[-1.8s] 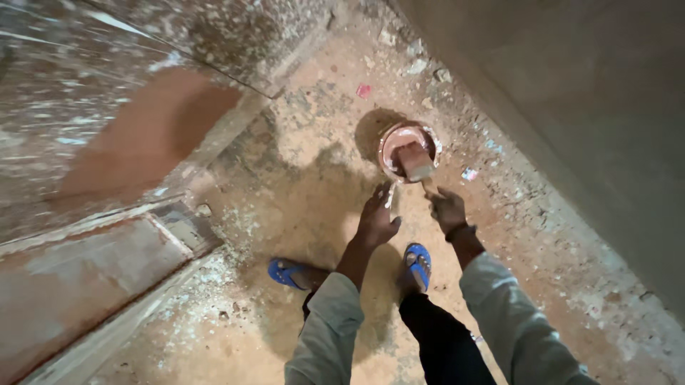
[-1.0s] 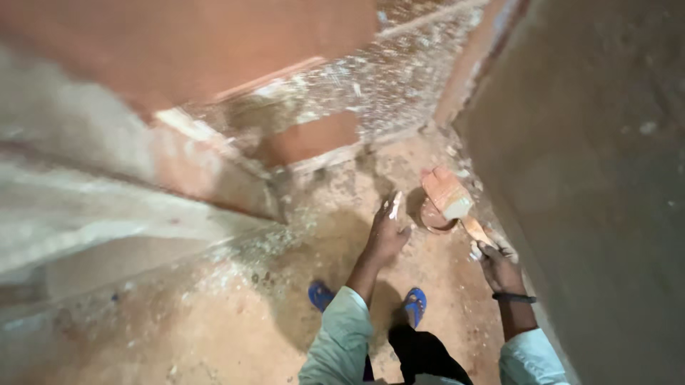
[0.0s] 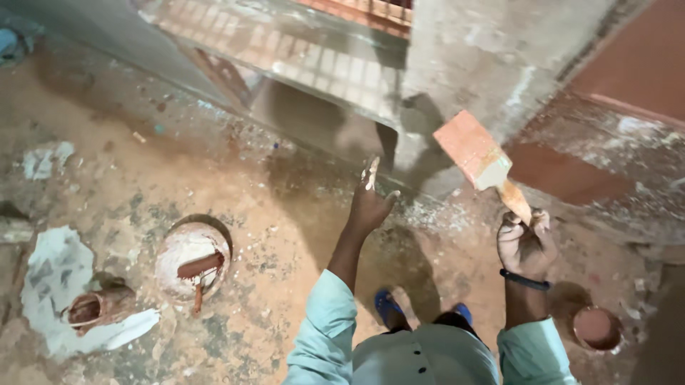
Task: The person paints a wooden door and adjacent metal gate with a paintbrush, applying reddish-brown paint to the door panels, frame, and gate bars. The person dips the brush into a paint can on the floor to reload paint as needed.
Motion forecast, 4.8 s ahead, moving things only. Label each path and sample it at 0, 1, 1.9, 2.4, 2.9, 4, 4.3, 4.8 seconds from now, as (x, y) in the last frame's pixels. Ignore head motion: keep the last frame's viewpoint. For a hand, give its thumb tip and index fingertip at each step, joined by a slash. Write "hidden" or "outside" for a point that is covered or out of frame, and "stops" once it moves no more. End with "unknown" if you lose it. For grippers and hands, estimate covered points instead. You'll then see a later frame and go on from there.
wide paintbrush with wooden handle: (491, 170) (335, 57) (294, 39) (302, 29) (289, 39) outside outside outside
left hand: (397, 195)/(376, 158) (287, 104)/(266, 85) (245, 48)/(234, 23) (258, 27)/outside (260, 25)/outside (264, 23)/outside (261, 16)/outside (264, 16)/outside
right hand: (540, 222)/(539, 214) (384, 70)/(370, 67) (319, 64)/(313, 53) (310, 55)/(320, 49) (287, 70)/(297, 62) (253, 17)/(260, 13) (241, 7)/(251, 3) outside

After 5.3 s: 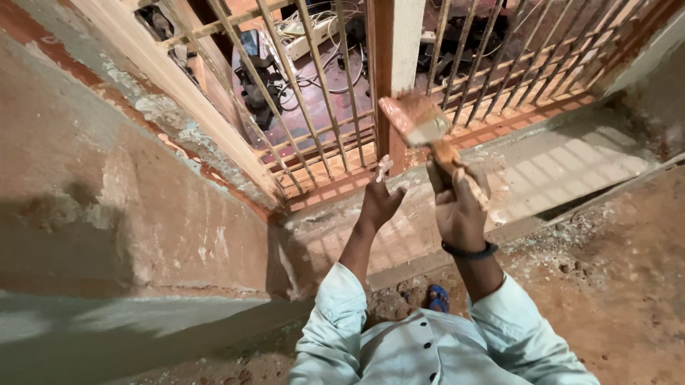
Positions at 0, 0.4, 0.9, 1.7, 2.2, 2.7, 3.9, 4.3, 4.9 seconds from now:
wide paintbrush with wooden handle: (429, 132) (443, 125) (440, 123) (437, 115) (441, 140) (438, 121) (432, 101) (429, 116) (442, 115)
left hand: (405, 185)/(389, 159) (401, 187)/(387, 161) (406, 192)/(389, 162) (410, 195)/(396, 165) (408, 192)/(394, 162) (410, 191)/(394, 163) (405, 172)/(388, 142) (403, 160)/(388, 138) (396, 154)/(386, 139)
right hand: (463, 171)/(457, 161) (482, 175)/(473, 163) (469, 167)/(464, 158) (470, 157)/(462, 149) (471, 175)/(465, 167) (477, 168)/(474, 159) (463, 153)/(458, 141) (456, 157)/(451, 151) (457, 169)/(454, 160)

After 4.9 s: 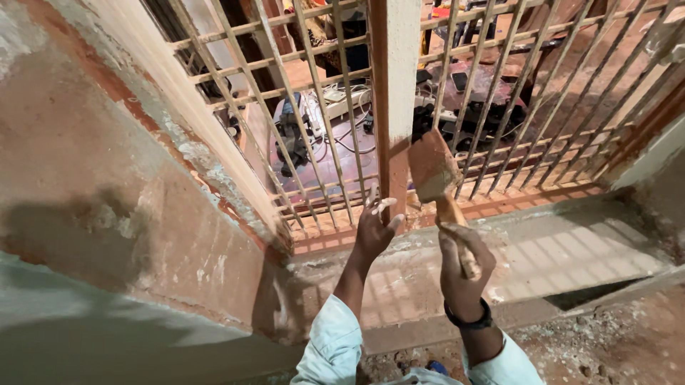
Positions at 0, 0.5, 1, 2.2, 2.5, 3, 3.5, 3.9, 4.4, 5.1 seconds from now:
wide paintbrush with wooden handle: (439, 187) (404, 174) (425, 173) (446, 169) (440, 181) (435, 175) (426, 181) (418, 182) (447, 176) (462, 170)
left hand: (401, 216)/(393, 202) (394, 217)/(396, 205) (409, 216)/(402, 198) (405, 208)/(398, 188) (405, 209)/(397, 187) (409, 215)/(405, 195) (411, 218)/(409, 198) (412, 219)/(390, 188) (412, 219)/(414, 207) (414, 216)/(409, 192)
right hand: (449, 239)/(447, 229) (398, 230)/(395, 218) (441, 223)/(439, 217) (471, 218)/(470, 213) (449, 230)/(449, 222) (454, 220)/(453, 214) (427, 228)/(425, 220) (430, 224)/(429, 216) (450, 223)/(451, 216) (466, 218)/(470, 213)

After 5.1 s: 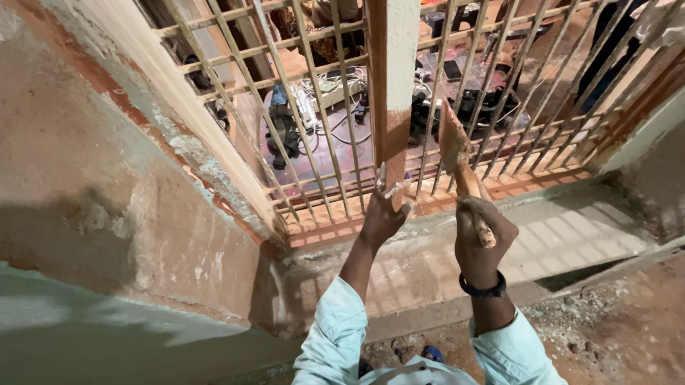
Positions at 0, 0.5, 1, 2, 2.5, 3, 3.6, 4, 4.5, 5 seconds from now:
wide paintbrush with wooden handle: (458, 158) (398, 175) (427, 190) (413, 192) (424, 161) (416, 172) (433, 170) (430, 197) (425, 202) (435, 194)
left hand: (410, 206)/(404, 182) (406, 208)/(403, 187) (382, 198)/(384, 181) (364, 181)/(364, 166) (356, 149)/(353, 125) (337, 107)/(342, 59) (353, 105)/(351, 56) (345, 111)/(354, 56) (341, 111)/(348, 62) (343, 127)/(341, 67)
right hand: (463, 206)/(467, 200) (419, 222)/(417, 215) (442, 231)/(444, 221) (435, 243)/(416, 228) (450, 219)/(432, 202) (443, 232)/(423, 217) (449, 219)/(445, 207) (445, 234)/(448, 223) (465, 236)/(462, 219) (456, 222)/(458, 211)

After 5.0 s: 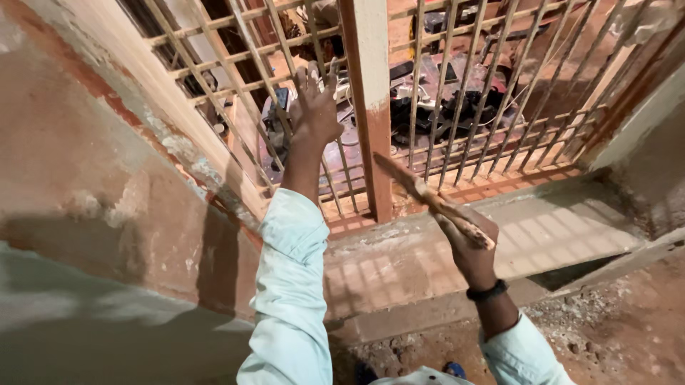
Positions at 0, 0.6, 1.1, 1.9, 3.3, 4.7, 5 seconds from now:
wide paintbrush with wooden handle: (422, 191) (412, 113) (399, 169) (407, 124) (396, 186) (406, 139) (456, 110)
left hand: (335, 128)/(332, 70) (321, 110)/(330, 71) (318, 115)/(331, 69) (311, 110)/(335, 71) (326, 109)/(342, 66) stops
right hand: (442, 218)/(444, 207) (428, 165)/(421, 150) (425, 218)/(405, 196) (431, 186)/(416, 169) (420, 224)/(407, 210) (426, 181)/(416, 168) (480, 159)/(483, 141)

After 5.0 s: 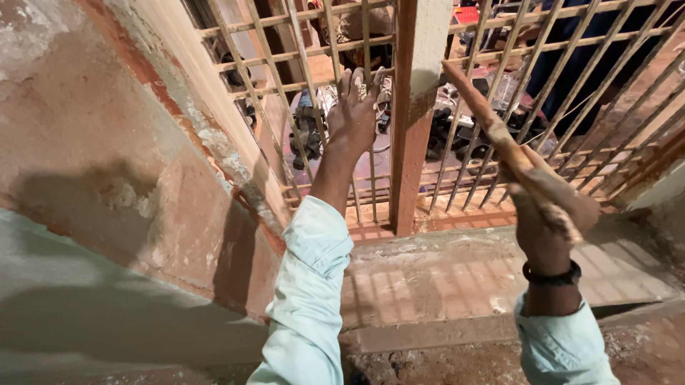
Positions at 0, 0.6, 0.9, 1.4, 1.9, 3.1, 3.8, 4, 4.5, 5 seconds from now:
wide paintbrush with wooden handle: (500, 135) (490, 144) (469, 157) (419, 162) (312, 165) (294, 188) (292, 157) (310, 185) (312, 208) (312, 192)
left hand: (356, 117)/(375, 76) (364, 108)/(379, 69) (360, 112)/(379, 75) (350, 150)/(347, 112) (305, 206)/(280, 186) (281, 225)/(276, 216) (274, 205)/(248, 184) (274, 202)/(247, 185) (290, 224)/(262, 205) (288, 223)/(255, 210)
right hand: (520, 189)/(525, 170) (521, 179)/(523, 167) (488, 202)/(490, 189) (458, 207)/(457, 197) (360, 192)/(358, 184) (328, 195)/(323, 194) (332, 167)/(330, 162) (350, 193)/(348, 189) (347, 212)/(340, 208) (355, 201)/(352, 198)

